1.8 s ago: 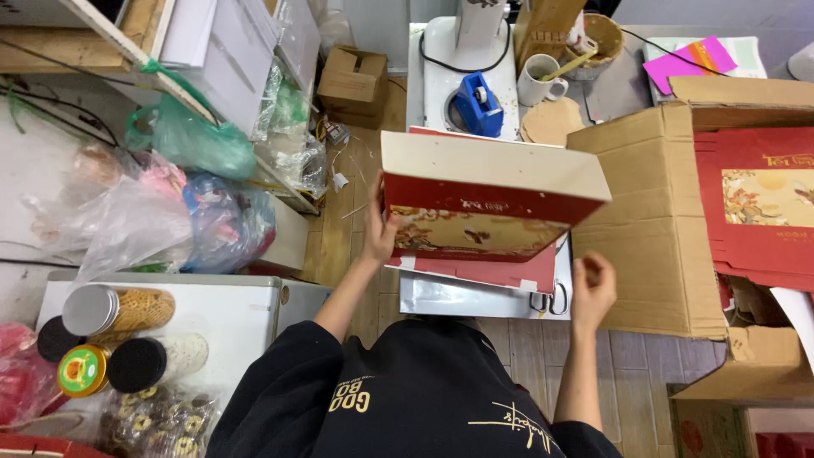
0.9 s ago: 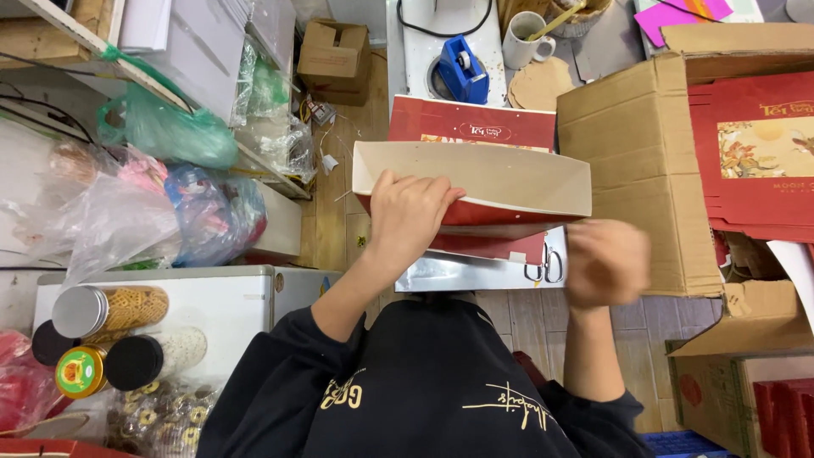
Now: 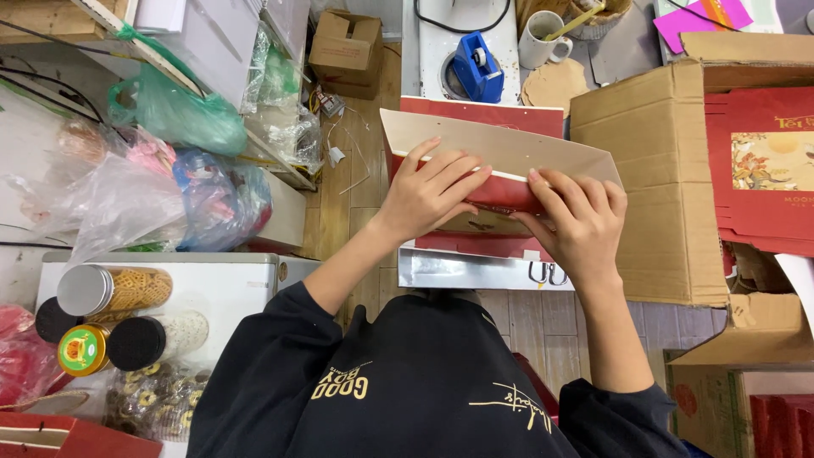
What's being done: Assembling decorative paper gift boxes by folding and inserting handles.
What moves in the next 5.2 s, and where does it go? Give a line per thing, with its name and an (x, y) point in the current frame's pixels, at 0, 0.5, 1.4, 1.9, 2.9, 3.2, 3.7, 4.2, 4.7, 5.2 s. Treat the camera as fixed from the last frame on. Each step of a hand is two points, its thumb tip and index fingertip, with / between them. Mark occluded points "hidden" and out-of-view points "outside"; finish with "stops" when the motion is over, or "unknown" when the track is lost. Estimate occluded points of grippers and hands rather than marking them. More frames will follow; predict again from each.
open red paper gift bag: (500, 178) (495, 173) (495, 164) (492, 155) (509, 177) (514, 180) (513, 188) (514, 183) (516, 187) (523, 183)
left hand: (470, 215)/(485, 170) (470, 202)/(497, 165) (468, 202)/(488, 154) (463, 211)/(464, 177) (431, 189)/(445, 172) (439, 196)/(447, 185) (423, 209)/(432, 190) (435, 204)/(432, 190) (438, 201)/(432, 185) (436, 247)/(423, 223)
right hand: (518, 209)/(533, 176) (513, 208)/(525, 179) (507, 204)/(520, 173) (503, 203)/(499, 181) (462, 210)/(473, 173) (469, 220)/(480, 177) (467, 229)/(477, 188) (468, 229)/(478, 188) (473, 230)/(480, 192) (509, 235)/(511, 207)

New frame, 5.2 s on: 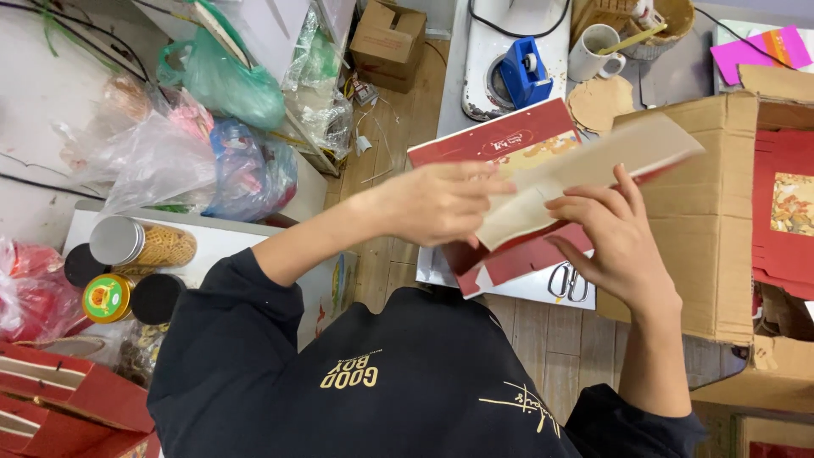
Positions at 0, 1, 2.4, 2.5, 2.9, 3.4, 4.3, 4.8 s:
open red paper gift bag: (572, 188) (523, 165) (581, 173) (574, 157) (550, 136) (565, 113) (563, 98) (567, 96)
left hand: (473, 242)/(465, 216) (469, 227)/(511, 221) (467, 228)/(472, 224) (463, 214)/(469, 211) (448, 178)/(449, 179) (474, 160)/(475, 136) (509, 115)/(506, 110) (551, 131)/(563, 108)
right hand: (548, 239)/(555, 211) (519, 259)/(519, 232) (512, 248)/(535, 239) (517, 233)/(526, 221) (492, 201)/(497, 174) (489, 166)/(502, 129) (565, 142)/(577, 117) (585, 132)/(599, 115)

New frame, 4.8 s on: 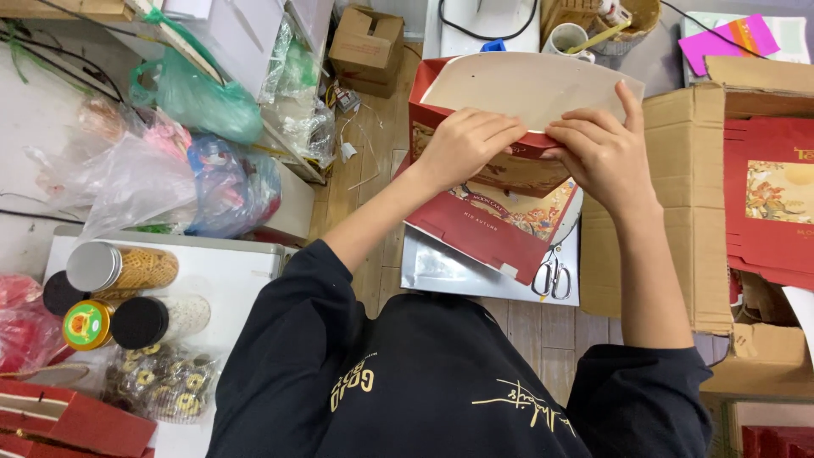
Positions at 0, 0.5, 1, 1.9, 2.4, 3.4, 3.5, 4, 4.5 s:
open red paper gift bag: (521, 117) (521, 119) (522, 122) (523, 127) (516, 137) (534, 136) (534, 132) (516, 139) (541, 131)
left hand: (507, 152)/(516, 130) (501, 142)/(508, 134) (497, 140)/(509, 136) (532, 164)/(557, 152) (563, 170)/(579, 147) (499, 169)/(514, 179) (493, 170)/(508, 178) (491, 206)/(454, 187) (505, 207)/(504, 188)
right hand: (542, 151)/(554, 134) (549, 156)/(570, 125) (562, 146)/(570, 131) (608, 156)/(617, 158) (601, 151)/(620, 149) (571, 202)/(572, 178) (549, 225)/(552, 195) (525, 198)/(543, 181) (533, 193)/(550, 194)

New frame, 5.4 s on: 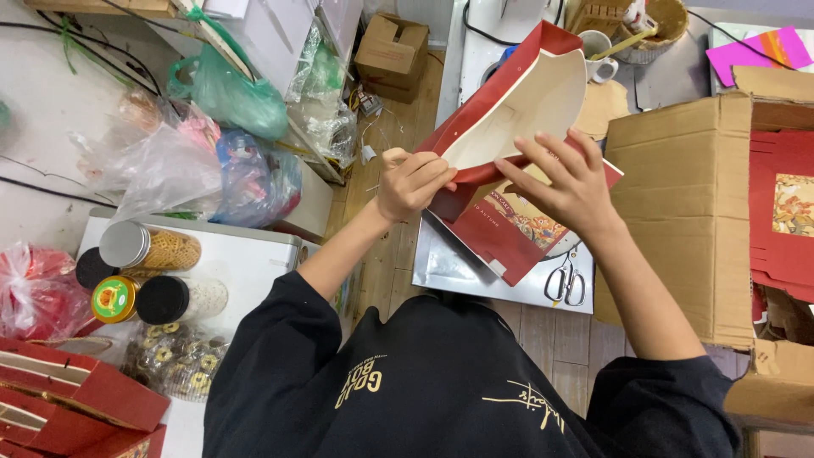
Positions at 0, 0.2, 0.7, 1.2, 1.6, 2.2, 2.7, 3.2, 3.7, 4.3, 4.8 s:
open red paper gift bag: (509, 121) (511, 135) (527, 146) (530, 153) (541, 156) (543, 158) (549, 170) (541, 172) (541, 175) (529, 167) (530, 155)
left hand: (456, 179)/(453, 168) (448, 179)/(448, 173) (480, 192)/(479, 159) (481, 191)/(478, 174) (505, 195)/(516, 165) (506, 195)/(507, 173) (522, 203)/(529, 182) (516, 215)/(543, 179) (511, 208)/(528, 181) (531, 214)/(560, 185) (513, 195)/(516, 166)
right hand: (508, 181)/(500, 162) (513, 185)/(538, 146) (533, 172)/(553, 175) (575, 192)/(578, 153) (570, 194)/(589, 195) (567, 191)/(575, 182) (550, 222)/(551, 193) (558, 209)/(569, 183) (558, 212)/(569, 183) (593, 215)/(613, 210) (592, 179)/(612, 184)

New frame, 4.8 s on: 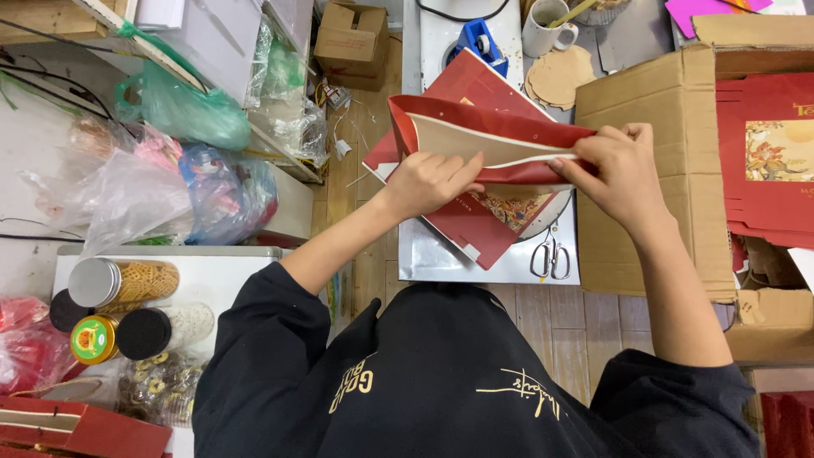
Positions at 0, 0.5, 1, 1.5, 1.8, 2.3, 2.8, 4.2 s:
open red paper gift bag: (490, 145) (487, 139) (492, 143) (479, 135) (473, 140) (499, 170) (499, 178) (491, 177)
left hand: (479, 187)/(477, 158) (474, 181)/(444, 177) (493, 185)/(494, 171) (461, 164)/(470, 167) (514, 197)/(509, 190) (422, 195)/(404, 182) (405, 191)/(389, 184) (453, 141)/(441, 130)
right hand: (555, 162)/(575, 165) (544, 151)/(571, 145) (518, 184)/(527, 177) (538, 190)/(542, 175) (528, 195)/(534, 182) (553, 214)/(580, 208) (580, 206)/(604, 203) (567, 161)/(579, 162)

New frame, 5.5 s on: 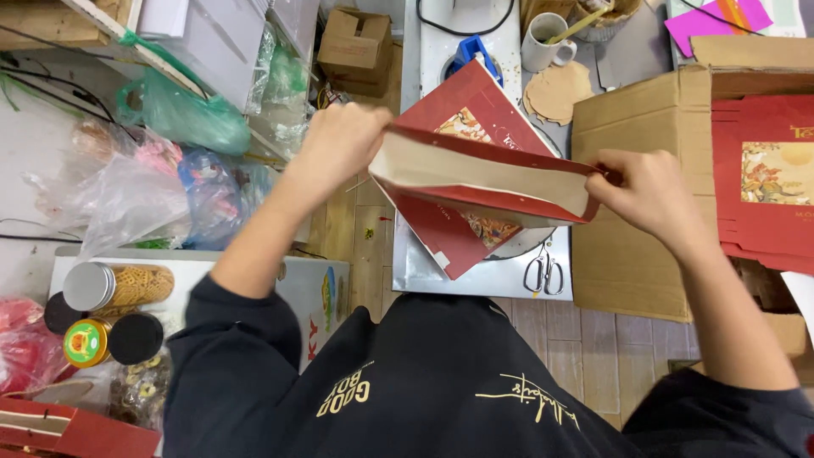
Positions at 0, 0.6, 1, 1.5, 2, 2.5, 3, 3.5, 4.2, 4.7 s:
open red paper gift bag: (483, 178) (472, 169) (458, 176) (497, 193) (484, 204) (455, 262) (463, 256) (458, 210) (498, 179) (519, 199)
left hand: (382, 143)/(387, 135) (522, 219)/(501, 216) (506, 229)/(497, 222) (426, 206)/(411, 204) (407, 169)/(379, 140) (408, 132)/(427, 129) (459, 153)/(464, 120) (434, 193)/(451, 159) (458, 193)/(452, 180) (416, 179)/(412, 157)
right hand: (593, 176)/(590, 166) (539, 240)/(547, 216) (506, 231)/(517, 215) (576, 234)/(592, 228) (533, 272)/(562, 268) (576, 189)/(571, 170) (529, 179)/(505, 116) (569, 139)/(576, 138) (477, 200)/(485, 182) (448, 186)/(448, 177)

